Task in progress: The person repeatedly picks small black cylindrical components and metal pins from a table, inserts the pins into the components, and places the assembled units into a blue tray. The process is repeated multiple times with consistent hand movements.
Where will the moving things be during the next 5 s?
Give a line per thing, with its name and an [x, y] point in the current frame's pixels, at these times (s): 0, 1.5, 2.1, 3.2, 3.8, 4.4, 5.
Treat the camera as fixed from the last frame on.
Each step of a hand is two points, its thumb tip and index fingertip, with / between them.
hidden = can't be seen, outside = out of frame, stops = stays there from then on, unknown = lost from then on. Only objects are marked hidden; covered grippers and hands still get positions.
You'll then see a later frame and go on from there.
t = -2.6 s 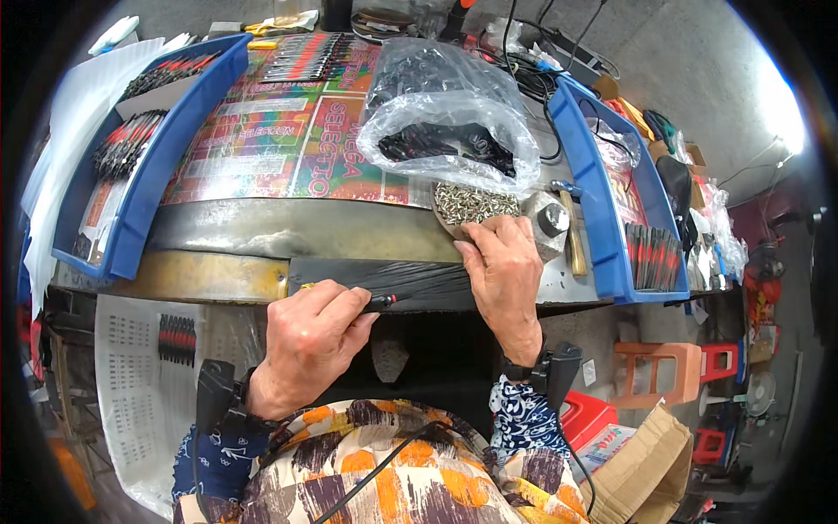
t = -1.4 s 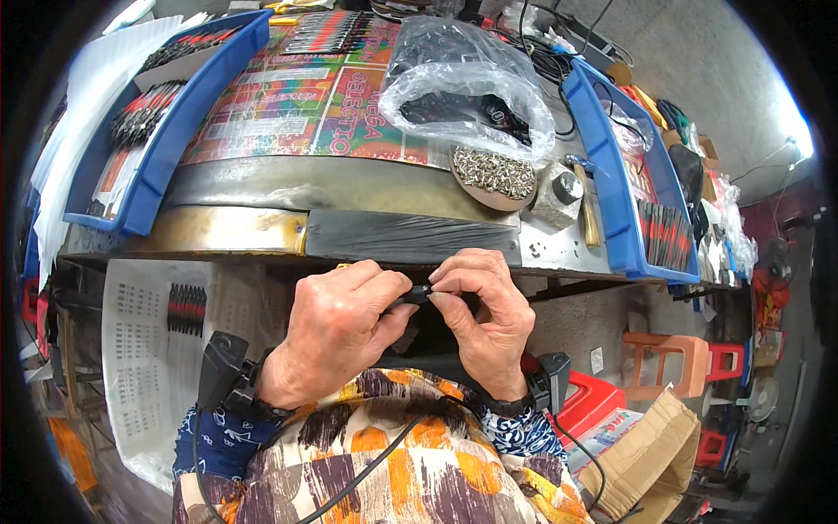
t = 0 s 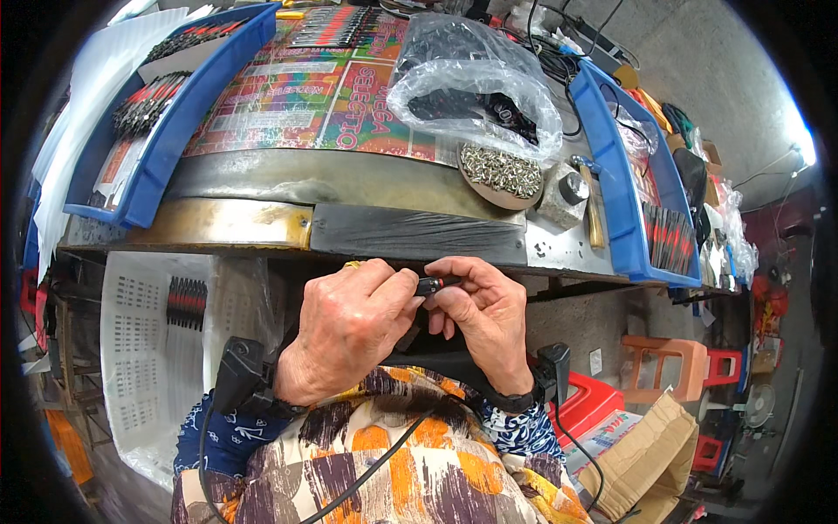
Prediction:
red and black tweezers with black end cap: [424, 286] [420, 293] [422, 285] [419, 288] [389, 215] [316, 55] [328, 50]
left hand: [410, 301]/[406, 287] [412, 306]/[409, 294] [405, 299]/[413, 280] [409, 299]/[411, 288] [384, 231]/[381, 210] [300, 66]/[310, 56] [320, 58]/[332, 47]
right hand: [433, 287]/[430, 269] [432, 283]/[427, 283] [438, 274]/[427, 275] [434, 277]/[425, 279] [470, 254]/[473, 229] [478, 243]/[480, 234] [471, 252]/[479, 241]

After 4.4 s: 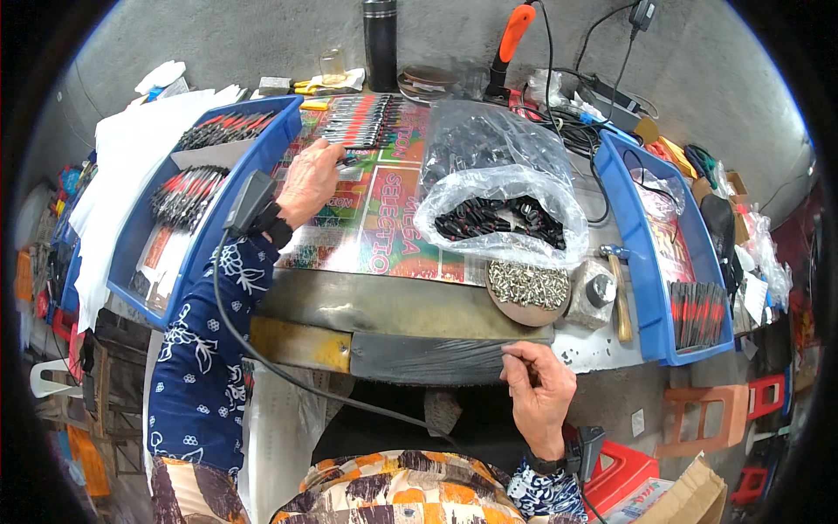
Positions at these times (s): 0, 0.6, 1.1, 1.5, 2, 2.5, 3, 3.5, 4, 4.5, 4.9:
left hand: [329, 167]/[338, 156] [348, 155]/[359, 143] [352, 150]/[358, 144] [271, 123]/[268, 123] [215, 127]/[218, 127] [208, 115]/[205, 111] [233, 126]/[218, 124] [234, 129]/[215, 126] [225, 134]/[214, 124] stops
right hand: [506, 356]/[508, 348] [499, 365]/[506, 356] [510, 362]/[513, 355] [515, 356]/[517, 352] [495, 347]/[500, 347] [483, 358]/[486, 349] [489, 360]/[489, 351] [489, 364]/[489, 356] stops

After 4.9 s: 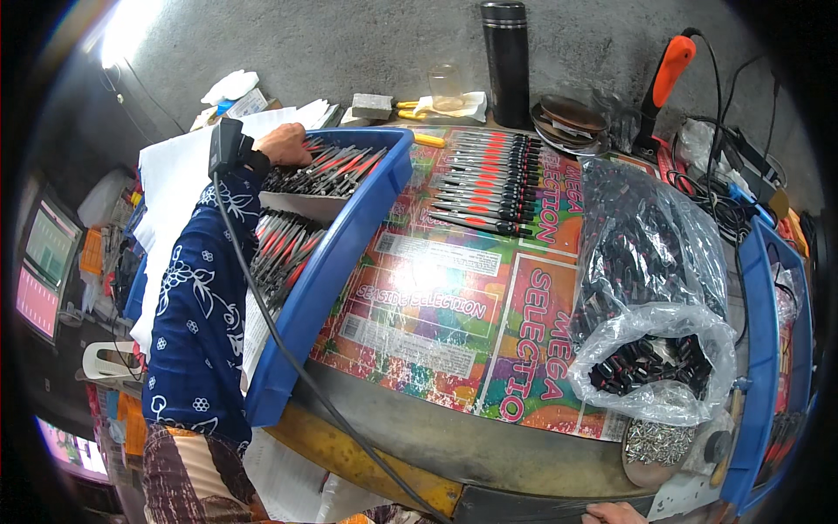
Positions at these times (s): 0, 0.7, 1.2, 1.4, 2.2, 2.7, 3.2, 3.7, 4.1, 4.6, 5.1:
bunch of red and black tweezers: hidden [312, 147] [311, 145] [313, 146] [295, 123] [292, 155] [322, 224] [325, 224] [312, 236] stops
left hand: [305, 161]/[295, 148] [308, 166]/[296, 149] [308, 164]/[295, 146] [308, 167]/[297, 147] [293, 147]/[280, 124] [284, 184]/[277, 150] [308, 253]/[295, 229] [317, 247]/[303, 225] [286, 203]/[286, 183] [298, 171]/[289, 166] [290, 166]/[287, 167]

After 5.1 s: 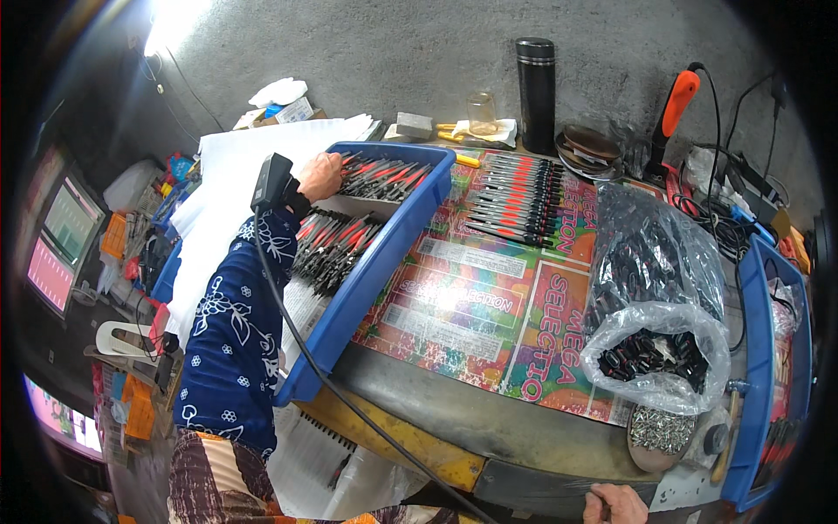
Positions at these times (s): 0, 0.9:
red and black tweezers: [347, 164] [352, 219]
left hand: [335, 172]/[331, 172] [339, 238]/[342, 224]

